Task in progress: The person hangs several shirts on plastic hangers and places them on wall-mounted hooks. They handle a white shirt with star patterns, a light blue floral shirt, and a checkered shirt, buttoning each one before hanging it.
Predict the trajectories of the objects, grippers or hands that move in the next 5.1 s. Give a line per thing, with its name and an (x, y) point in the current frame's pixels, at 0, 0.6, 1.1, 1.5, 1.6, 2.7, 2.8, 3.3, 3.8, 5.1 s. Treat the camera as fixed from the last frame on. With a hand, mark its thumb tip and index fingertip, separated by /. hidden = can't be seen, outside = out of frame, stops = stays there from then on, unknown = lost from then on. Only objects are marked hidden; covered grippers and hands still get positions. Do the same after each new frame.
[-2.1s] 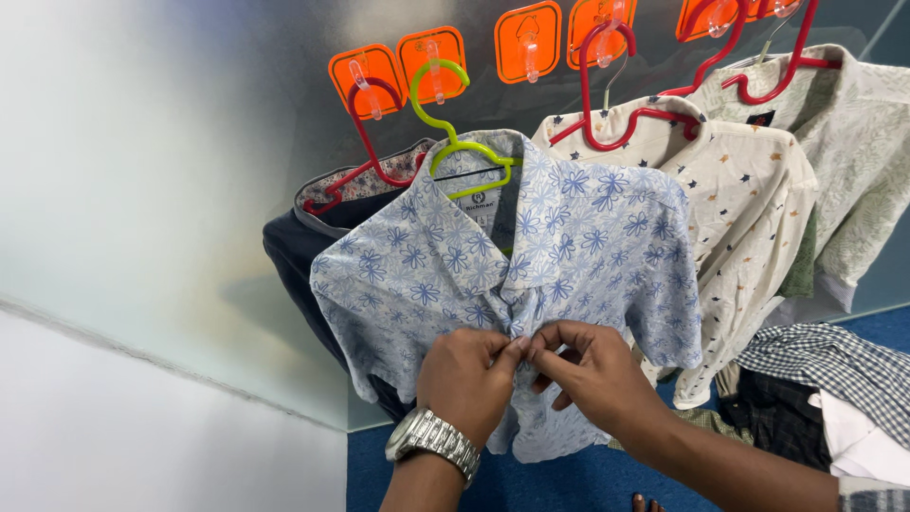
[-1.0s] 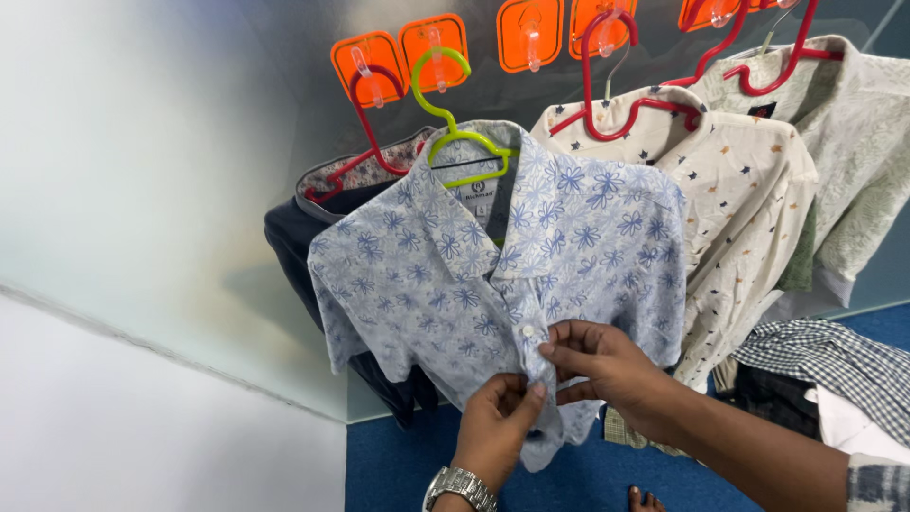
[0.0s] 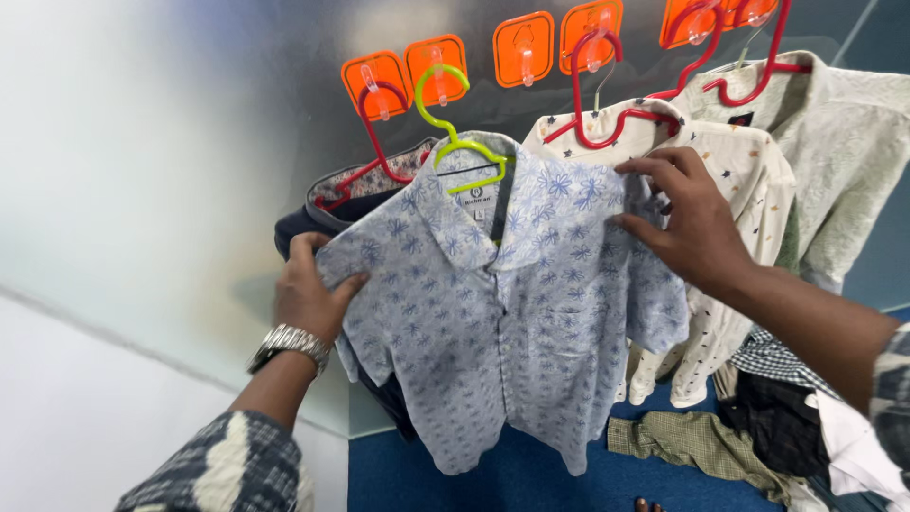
light blue floral shirt: (498, 306) (462, 307) (449, 312) (446, 309) (446, 302) (485, 316) (485, 294) (660, 287) stops
left hand: (367, 278)/(322, 242) (308, 281)/(309, 261) (297, 300)/(291, 277) (305, 270)/(305, 255) (288, 278)/(301, 273) (310, 324)/(299, 293) (338, 353)/(322, 320) (858, 488)/(861, 503) outside outside
right hand: (616, 223)/(622, 175) (644, 225)/(636, 202) (658, 205)/(653, 190) (613, 215)/(610, 192) (644, 193)/(633, 198) (810, 330)/(800, 309) (812, 400)/(801, 383) outside outside outside

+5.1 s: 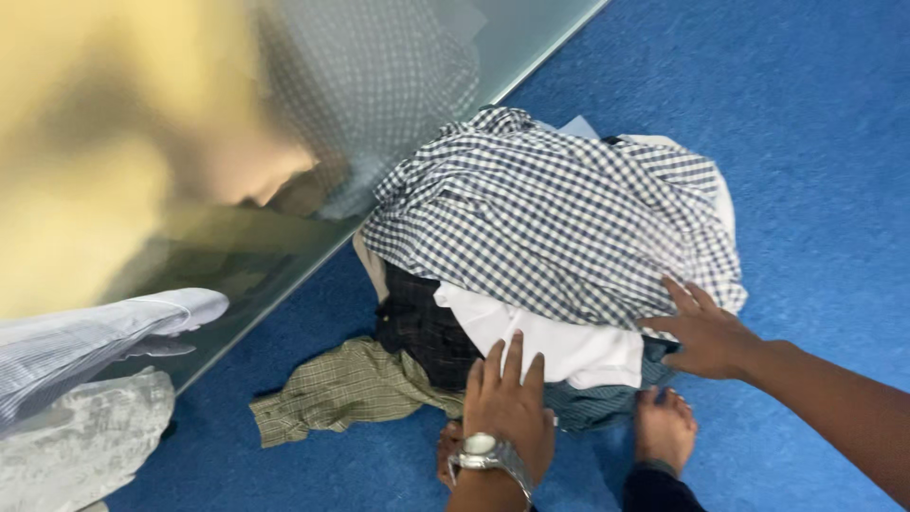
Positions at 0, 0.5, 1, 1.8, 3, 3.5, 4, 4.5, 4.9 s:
navy and white checkered shirt: (547, 220) (539, 223) outside hidden outside outside outside outside outside
left hand: (548, 412)/(535, 352) (559, 423)/(529, 328) outside unknown
right hand: (670, 366)/(643, 325) (620, 316)/(624, 252) unknown

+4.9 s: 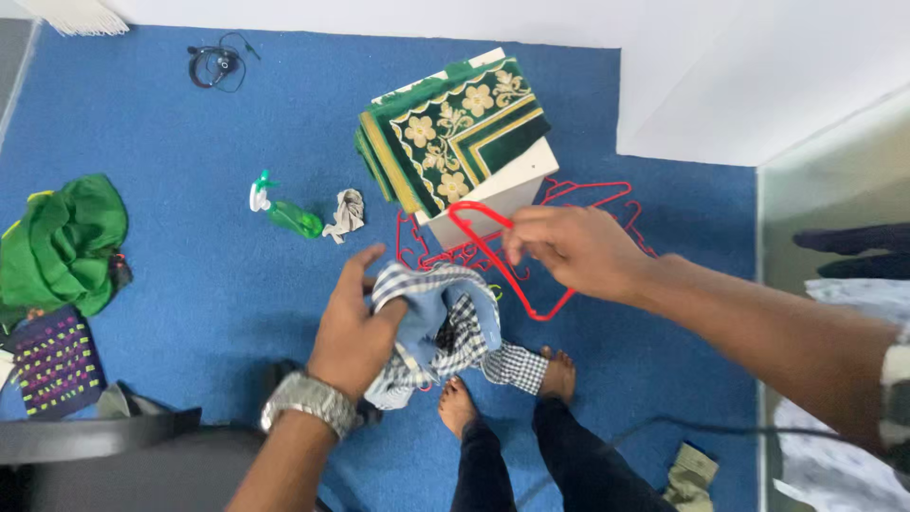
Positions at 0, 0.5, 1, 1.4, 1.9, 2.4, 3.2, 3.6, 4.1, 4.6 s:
navy and white checkered shirt: (441, 327) (708, 438) hidden (833, 285) hidden hidden hidden hidden hidden hidden
red plastic hanger: (533, 256) (901, 195) hidden hidden hidden hidden hidden hidden hidden hidden
left hand: (400, 298)/(383, 247) (649, 212)/(623, 154) unknown
right hand: (532, 248)/(513, 254) (888, 189)/outside outside unknown

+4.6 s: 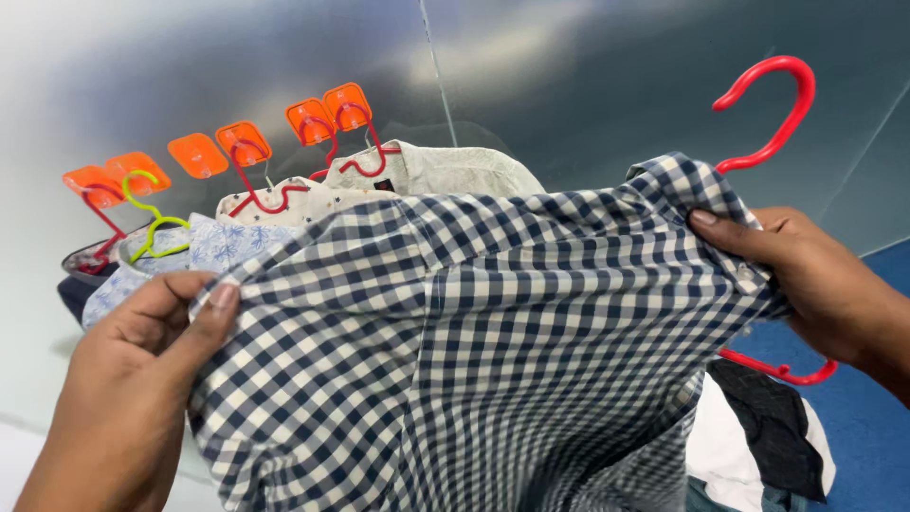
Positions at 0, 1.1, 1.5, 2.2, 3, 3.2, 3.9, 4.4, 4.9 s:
navy and white checkered shirt: (483, 341) (544, 411) (527, 411) (525, 426) (478, 496) (443, 454) outside (542, 468) (550, 389)
red plastic hanger: (732, 192) (644, 308) (768, 274) (668, 307) (516, 279) (500, 281) (437, 380) (460, 317) (483, 239)
left hand: (222, 308)/(231, 303) (285, 424)/(287, 414) (267, 369)/(254, 367) (352, 379)/(338, 332) (456, 321)/(441, 310) (440, 333)/(435, 333) (385, 438)/(364, 397) (402, 395)/(376, 322) (290, 510)/(259, 484)
right hand: (715, 229)/(688, 262) (629, 331)/(621, 355) (730, 298)/(728, 347) (654, 336)/(670, 370) (594, 365)/(591, 327) (546, 396)/(537, 359) (533, 377)/(518, 352) (601, 317)/(568, 291) (680, 229)/(649, 205)

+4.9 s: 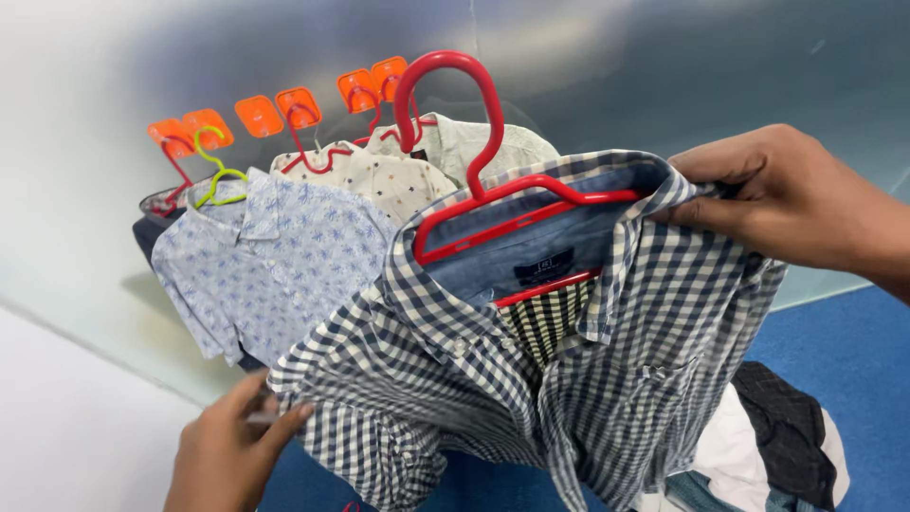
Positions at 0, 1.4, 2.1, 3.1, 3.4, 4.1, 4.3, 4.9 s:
navy and white checkered shirt: (540, 348) (364, 318) (331, 218) (289, 231) (285, 227) (330, 211) (328, 212) (315, 214)
red plastic hanger: (505, 213) (374, 149) (334, 141) (333, 156) stops
left hand: (305, 412)/(284, 388) (171, 279)/(182, 270) (226, 198)/(217, 213) (282, 204)/(285, 210) (287, 196)/(289, 200) (304, 195)/(306, 207) (295, 202)/(301, 211) (295, 188)/(289, 188)
right hand: (678, 221)/(655, 200) (472, 172)/(475, 166) (385, 144)/(393, 144) (330, 213)/(350, 210) (320, 206)/(323, 215) (335, 198)/(337, 206) (328, 195)/(338, 206) (340, 197)/(341, 211)

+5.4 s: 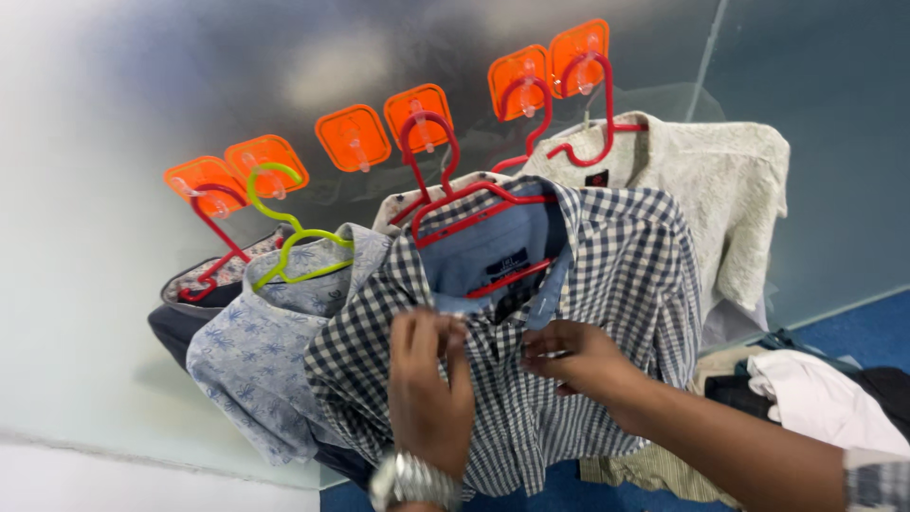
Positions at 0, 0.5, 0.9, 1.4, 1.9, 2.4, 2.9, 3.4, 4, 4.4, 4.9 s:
navy and white checkered shirt: (512, 341) (495, 318) (501, 324) (495, 323) (503, 356) (504, 362) (510, 355) (506, 355) (499, 352) stops
left hand: (461, 327)/(455, 328) (482, 341)/(481, 332) (488, 315)/(483, 321) (509, 373)/(498, 376) (499, 375)/(491, 377) (515, 380)/(511, 384) (519, 369)/(517, 377) (514, 367)/(514, 377) (516, 362)/(511, 370) (529, 369)/(518, 365) (513, 369)/(512, 390)
right hand: (520, 359)/(527, 346) (496, 331)/(513, 325) (495, 328)/(525, 319) (504, 325)/(542, 324) (593, 345)/(603, 332) (582, 348)/(577, 360) (577, 335)/(567, 350) (546, 367)/(549, 388) (547, 367)/(539, 387) (545, 368)/(560, 375) (544, 365)/(533, 376)

